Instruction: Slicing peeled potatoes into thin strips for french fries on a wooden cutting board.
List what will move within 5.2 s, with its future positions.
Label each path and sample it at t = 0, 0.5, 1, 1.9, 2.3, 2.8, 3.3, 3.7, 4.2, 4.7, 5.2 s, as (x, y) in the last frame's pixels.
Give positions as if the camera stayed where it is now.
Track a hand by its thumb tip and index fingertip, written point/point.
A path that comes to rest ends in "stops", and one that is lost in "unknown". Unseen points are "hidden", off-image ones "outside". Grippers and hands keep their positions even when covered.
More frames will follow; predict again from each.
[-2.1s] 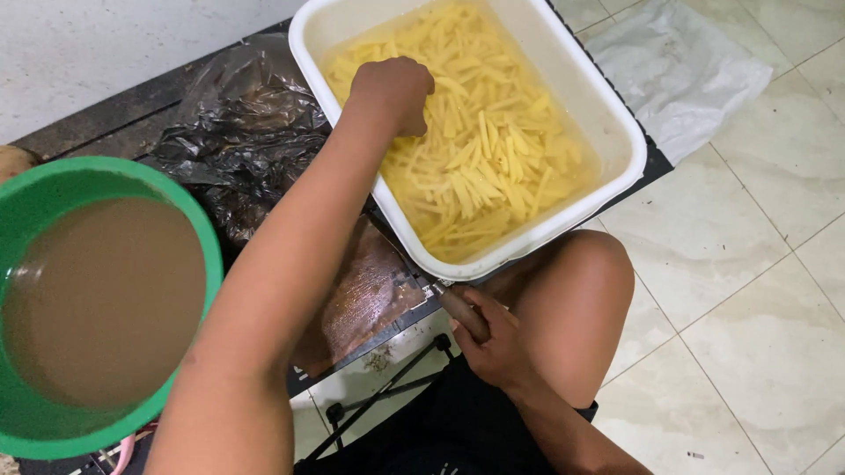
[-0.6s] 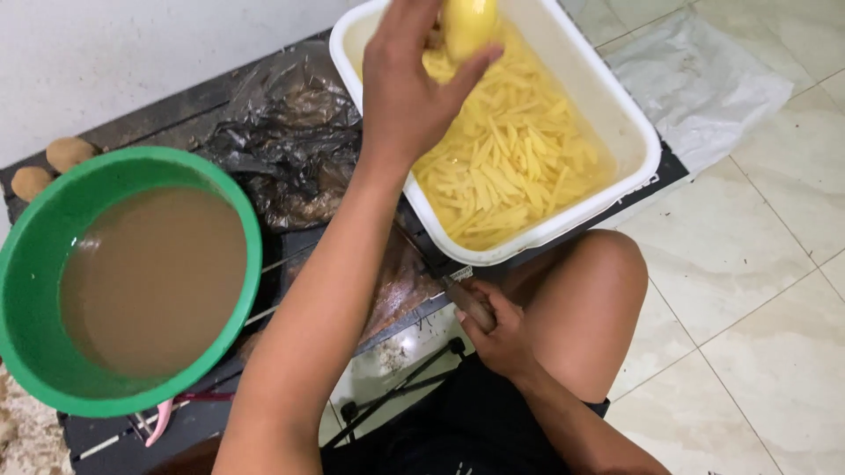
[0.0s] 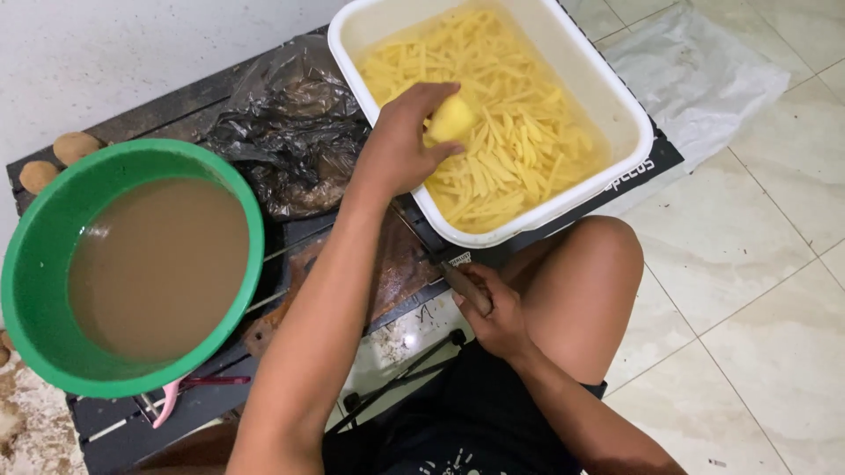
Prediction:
kitchen knife with wooden handle: (438, 261) (436, 254) (429, 247) (395, 244) (350, 268) (332, 268) (316, 277) (318, 280) (330, 283) (321, 266) (348, 287)
peeled yellow potato: (452, 119) (445, 140) (370, 184) (316, 252) (314, 249) (309, 250) (309, 249) (311, 250) (311, 246) (304, 242) (300, 250)
left hand: (456, 150)/(453, 88) (450, 174)/(454, 116) (392, 201)/(381, 164) (321, 271)/(304, 242) (318, 267)/(300, 242) (317, 264)/(298, 243) (316, 264)/(296, 243) (316, 263)/(297, 242) (317, 261)/(300, 241) (313, 260)/(297, 240) (307, 263)/(291, 241)
right hand: (458, 301)/(464, 267) (454, 296)/(461, 262) (444, 281)/(456, 253) (412, 291)/(425, 256) (375, 321)/(385, 283) (356, 320)/(367, 282) (344, 328)/(340, 285) (350, 333)/(345, 289) (362, 345)/(354, 298) (348, 318)/(338, 277) (385, 346)/(375, 305)

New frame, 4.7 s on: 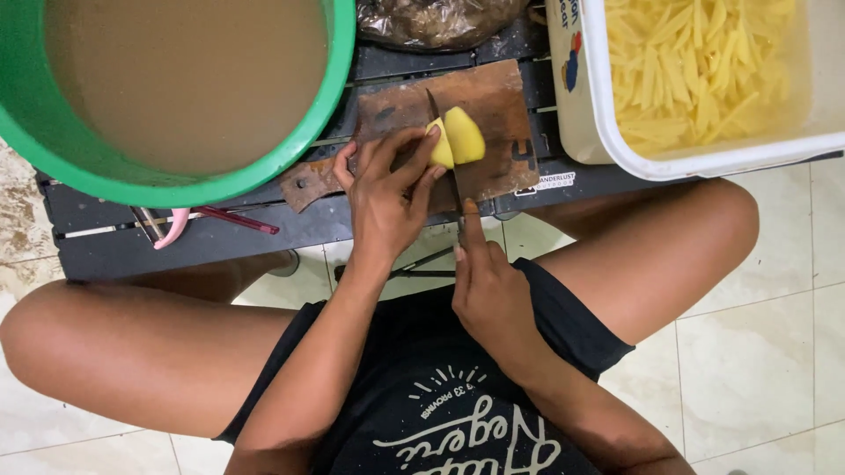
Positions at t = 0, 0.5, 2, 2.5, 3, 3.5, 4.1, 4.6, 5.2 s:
kitchen knife with wooden handle: (452, 178) (476, 217) (485, 209) (472, 213) (460, 193) (478, 220) (475, 217) (465, 215) (470, 206)
right hand: (460, 252)/(468, 200) (496, 300)/(500, 251) (496, 289)/(504, 235) (482, 300)/(487, 243) (471, 275)/(474, 220) (491, 300)/(496, 246) (487, 290)/(493, 233) (473, 296)/(482, 239) (482, 292)/(487, 234)

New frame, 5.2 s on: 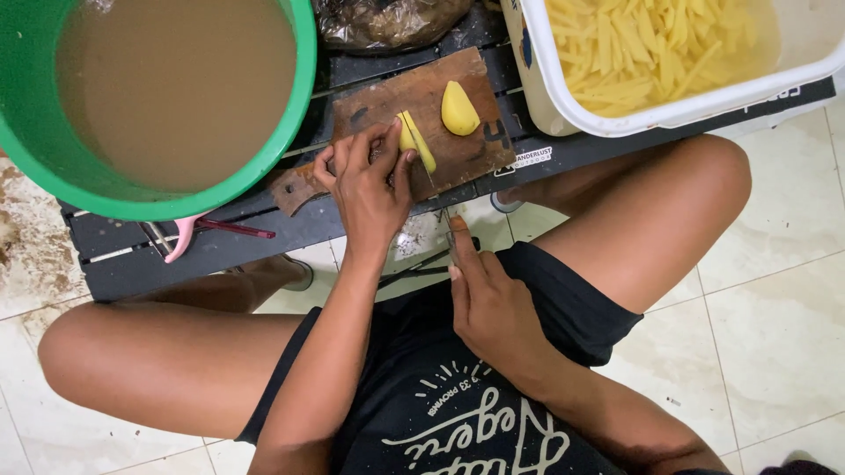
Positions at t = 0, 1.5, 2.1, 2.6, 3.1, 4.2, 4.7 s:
right hand: (455, 270)/(452, 214) (465, 251)/(471, 206) (455, 274)/(454, 220) (450, 273)/(451, 220) (451, 263)/(452, 213) (448, 267)/(446, 214) (449, 255)/(451, 207)

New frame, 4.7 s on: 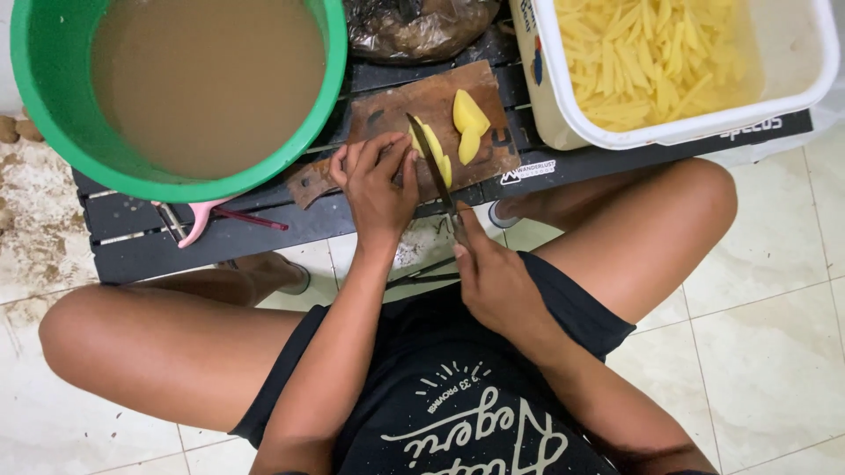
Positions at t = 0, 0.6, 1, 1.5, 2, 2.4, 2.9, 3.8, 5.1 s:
kitchen knife with wooden handle: (441, 189) (445, 169) (498, 147) (510, 160) (510, 158) (501, 164) (465, 175) (493, 170) (457, 172)
peeled yellow potato: (425, 145) (426, 123) (428, 124) (442, 137) (416, 128) (400, 124) (438, 130) (454, 130) (434, 124)
left hand: (414, 151)/(412, 138) (415, 153)/(407, 129) (475, 185)/(462, 150) (450, 148)/(455, 123) (424, 141)/(419, 131) (430, 147)/(413, 124) (445, 136)/(441, 119) (458, 156)/(460, 120) (439, 132)/(435, 113)
right hand: (457, 250)/(459, 206) (474, 198)/(461, 172) (515, 195)/(514, 159) (522, 206)/(524, 172) (522, 203)/(524, 168) (515, 209)/(516, 175) (491, 218)/(485, 187) (504, 220)/(508, 188) (470, 244)/(476, 195)

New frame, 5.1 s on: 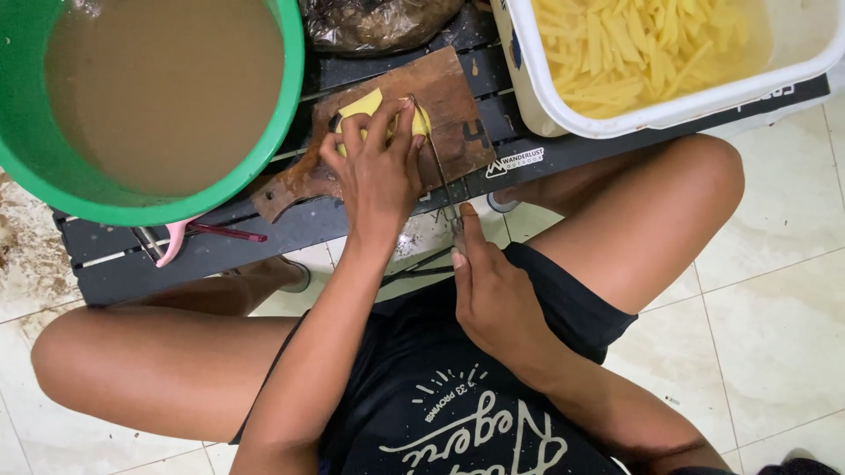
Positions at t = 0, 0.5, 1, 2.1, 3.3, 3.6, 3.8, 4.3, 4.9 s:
kitchen knife with wooden handle: (441, 178) (435, 161) (444, 183) (450, 187) (448, 181) (472, 176) (465, 181) (444, 179) (438, 171)
right hand: (458, 257)/(463, 202) (450, 234)/(455, 186) (461, 252)/(465, 202) (469, 261)/(475, 205) (467, 245)/(468, 203) (498, 235)/(499, 195) (485, 249)/(490, 201) (459, 253)/(466, 201) (455, 232)/(457, 182)

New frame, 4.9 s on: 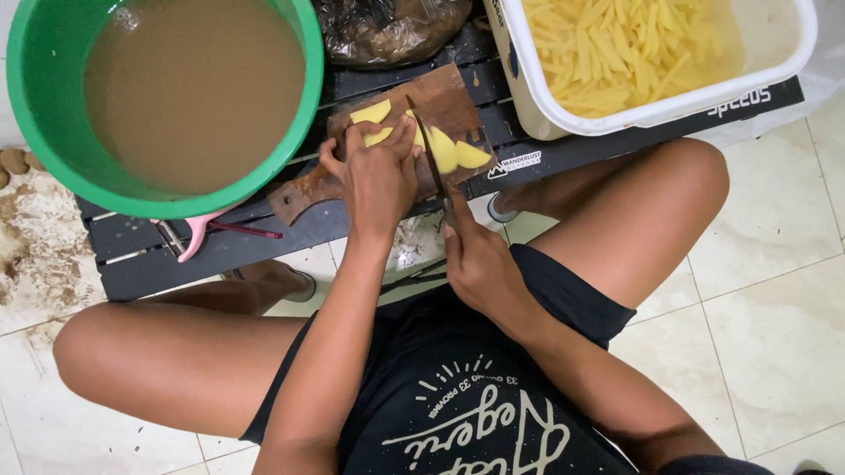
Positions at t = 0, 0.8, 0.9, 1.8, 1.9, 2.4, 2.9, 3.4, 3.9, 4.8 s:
kitchen knife with wooden handle: (436, 174) (446, 182) (444, 185) (436, 198) (442, 195) (455, 203) (469, 189) (487, 184) (510, 166) (510, 159)
peeled yellow potato: (424, 140) (419, 139) (420, 141) (414, 142) (413, 140) (409, 135) (421, 141) (402, 136) (398, 144) (412, 131)
left hand: (418, 149)/(416, 127) (413, 149)/(414, 133) (413, 149)/(414, 134) (413, 146)/(412, 131) (414, 147)/(411, 131) (419, 146)/(407, 126) (434, 159)/(429, 138) (407, 154)/(409, 136) (459, 178)/(445, 160) (462, 136)/(449, 103)
right hand: (453, 229)/(453, 184) (468, 247)/(471, 203) (464, 245)/(467, 200) (452, 248)/(458, 208) (461, 253)/(465, 209) (482, 247)/(481, 213) (481, 221)/(483, 183) (522, 236)/(513, 212) (528, 224)/(540, 185) (526, 216)/(543, 180)

